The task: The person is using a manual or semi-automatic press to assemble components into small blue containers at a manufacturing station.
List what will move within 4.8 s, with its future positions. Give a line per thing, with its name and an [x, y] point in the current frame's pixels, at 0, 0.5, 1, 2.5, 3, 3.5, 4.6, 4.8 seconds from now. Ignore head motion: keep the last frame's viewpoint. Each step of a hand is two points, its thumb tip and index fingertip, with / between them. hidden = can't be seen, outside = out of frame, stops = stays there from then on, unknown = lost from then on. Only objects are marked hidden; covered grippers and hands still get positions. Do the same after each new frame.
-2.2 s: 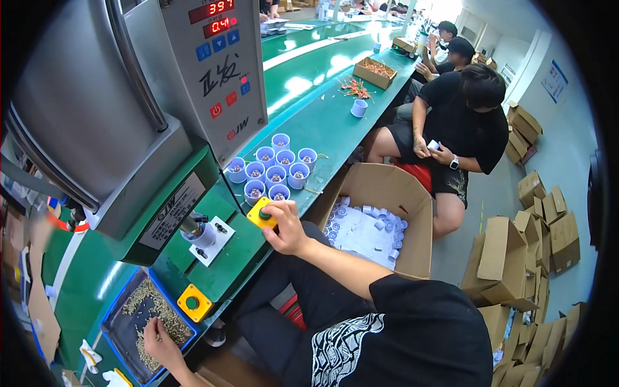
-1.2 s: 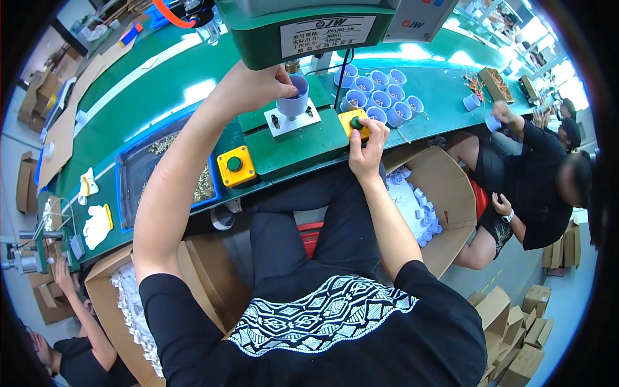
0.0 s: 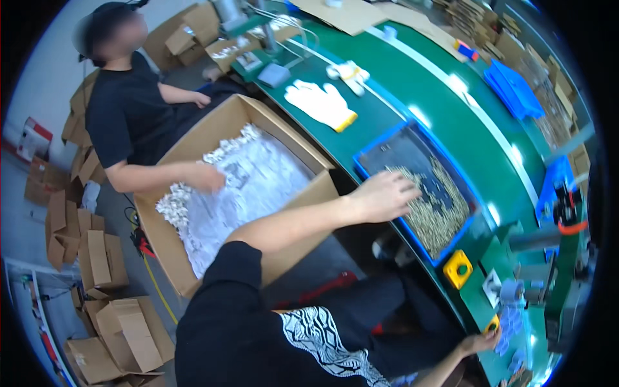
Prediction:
small blue plastic cup housing: [511, 290] [511, 290] [511, 290] [511, 290] [511, 290] [514, 294] [495, 160] [506, 177]
left hand: [411, 215]/[423, 198] [419, 226]/[418, 218] [411, 213]/[409, 210] [420, 218]/[413, 208] [415, 215]/[415, 202] [415, 216]/[416, 208] [416, 209]/[414, 204] [420, 209]/[418, 204]
right hand: [494, 332]/[500, 325] [489, 334]/[497, 330] [489, 334]/[496, 330] [490, 331]/[493, 327] [503, 335]/[513, 331] [507, 291]/[513, 289] [484, 159]/[500, 161] [490, 170]/[509, 176]

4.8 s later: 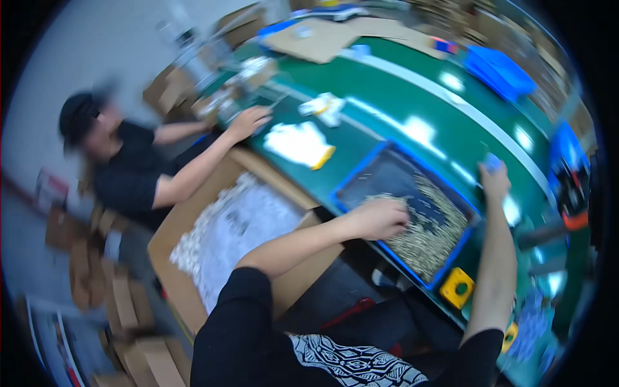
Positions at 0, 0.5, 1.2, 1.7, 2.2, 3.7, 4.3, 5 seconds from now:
small blue plastic cup housing: [492, 164] [496, 176] [496, 176] [496, 176] hidden hidden hidden hidden
small blue plastic cup housing: hidden hidden hidden [516, 350] [521, 340] [518, 293] stops
left hand: [399, 230]/[397, 226] [382, 223]/[380, 220] [393, 224]/[391, 221] [388, 214]/[390, 211] [366, 199]/[368, 196] [432, 288]/[437, 287] [425, 246]/[427, 243] [416, 234]/[415, 232]
right hand: [474, 163]/[496, 161] [509, 358]/[519, 354] [524, 332]/[534, 331] [509, 348]/[516, 346] [514, 343]/[523, 345] [495, 330]/[502, 327] [491, 324]/[503, 323] [490, 326]/[501, 323]

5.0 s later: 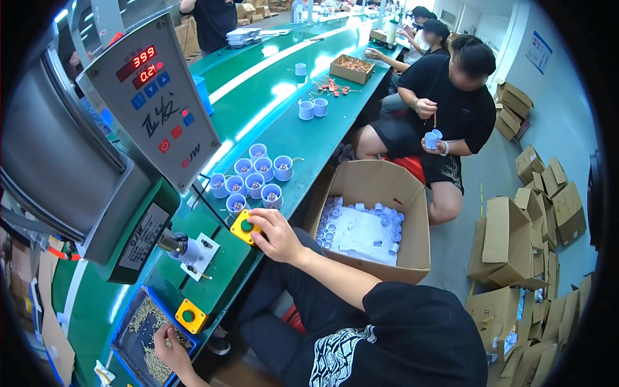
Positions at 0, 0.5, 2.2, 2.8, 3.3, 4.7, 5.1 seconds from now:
small blue plastic cup housing: [186, 251] [186, 251] [186, 251] [186, 251] [186, 251] [208, 195] [156, 313]
left hand: [170, 330]/[169, 329] [168, 276]/[164, 272] [187, 328]/[173, 319] [178, 365]/[171, 363] [173, 363]/[174, 367] [170, 369]/[171, 373] [167, 366]/[170, 373]
right hand: [255, 234]/[251, 220] [259, 224]/[254, 212] [267, 220]/[264, 201] [284, 95]/[282, 94] [245, 121]/[243, 128] [222, 174]/[220, 160] [167, 299]/[145, 276]

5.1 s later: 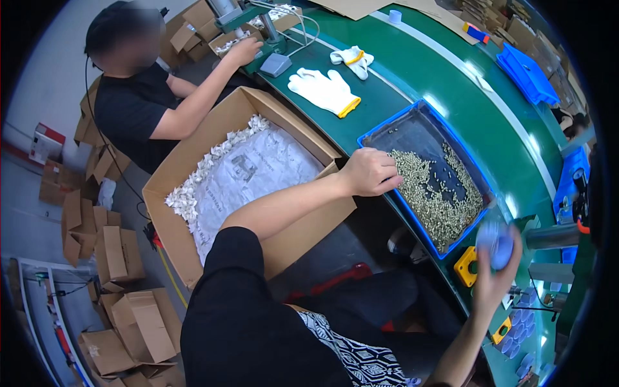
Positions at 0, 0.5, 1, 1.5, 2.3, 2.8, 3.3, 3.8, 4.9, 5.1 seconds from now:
small blue plastic cup housing: [495, 244] [505, 148] [552, 237] stops
small blue plastic cup housing: [508, 339] [508, 339] [508, 339] [513, 330] [525, 289] stops
left hand: [394, 180]/[384, 179] [376, 164]/[369, 166] [374, 155]/[378, 149] [415, 197]/[424, 190] [433, 201]/[438, 199] [450, 244]/[455, 246] [448, 222]/[453, 221] [442, 218]/[446, 216] [530, 276]/[531, 260] [525, 279]/[524, 263]
right hand: [490, 242]/[513, 224] [492, 145]/[509, 142] [505, 336]/[508, 341] [507, 320]/[520, 337] [507, 313]/[519, 313] [489, 323]/[495, 317] [491, 318]/[496, 316] [494, 327]/[497, 322] [495, 322]/[499, 320] [495, 321]/[500, 319]

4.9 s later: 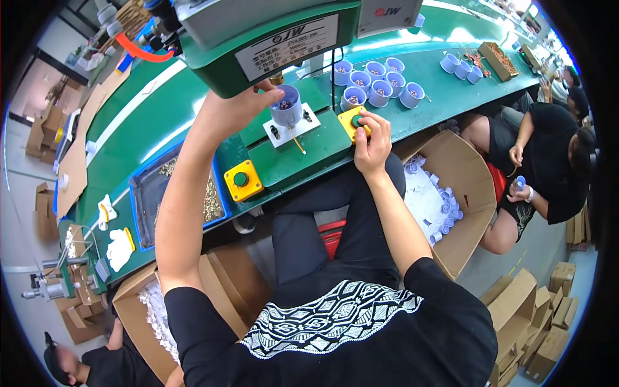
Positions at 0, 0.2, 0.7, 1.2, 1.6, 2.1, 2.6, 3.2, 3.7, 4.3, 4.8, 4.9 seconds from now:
small blue plastic cup housing: [285, 105] [285, 105] [285, 105] [285, 105] [285, 105] [285, 105] [285, 105] [280, 94] [360, 35] hidden hidden hidden
small blue plastic cup housing: [412, 95] [412, 95] [412, 95] [412, 95] [412, 95] [412, 95] [412, 95] [412, 95] [414, 96] [416, 98] [285, 102] [285, 100]
left hand: [282, 92]/[269, 87] [288, 98]/[275, 95] [293, 98]/[281, 98] [244, 180]/[241, 172] [236, 193]/[232, 184] [197, 200]/[195, 197] [191, 194]/[189, 192] [182, 189]/[182, 185] [180, 196]/[177, 192] [177, 199]/[175, 191] [188, 196]/[187, 191] [190, 195]/[188, 190]

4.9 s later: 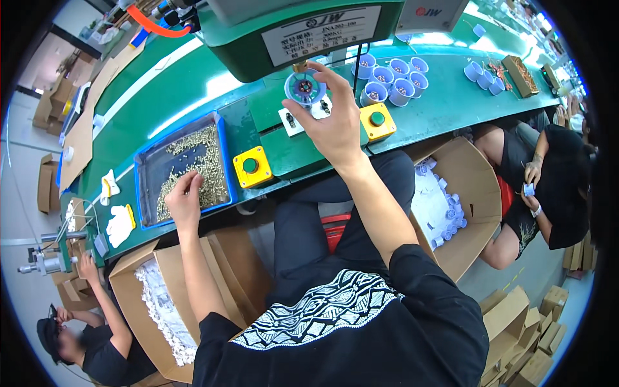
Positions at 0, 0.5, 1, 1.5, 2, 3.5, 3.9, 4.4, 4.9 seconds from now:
left hand: [195, 177]/[194, 171] [195, 177]/[193, 172] [223, 176]/[221, 174] [236, 165]/[236, 159] [185, 152]/[183, 150] [280, 101]/[273, 96] [298, 89]/[286, 88] [258, 149]/[256, 138] [250, 169]/[248, 158]
right hand: [289, 103]/[316, 72] [289, 104]/[318, 68] [351, 127]/[369, 108] [358, 121]/[367, 110] [372, 105]/[372, 96] [372, 141]/[378, 121] [367, 139]/[372, 123] [366, 141]/[372, 125] [369, 130]/[372, 117]

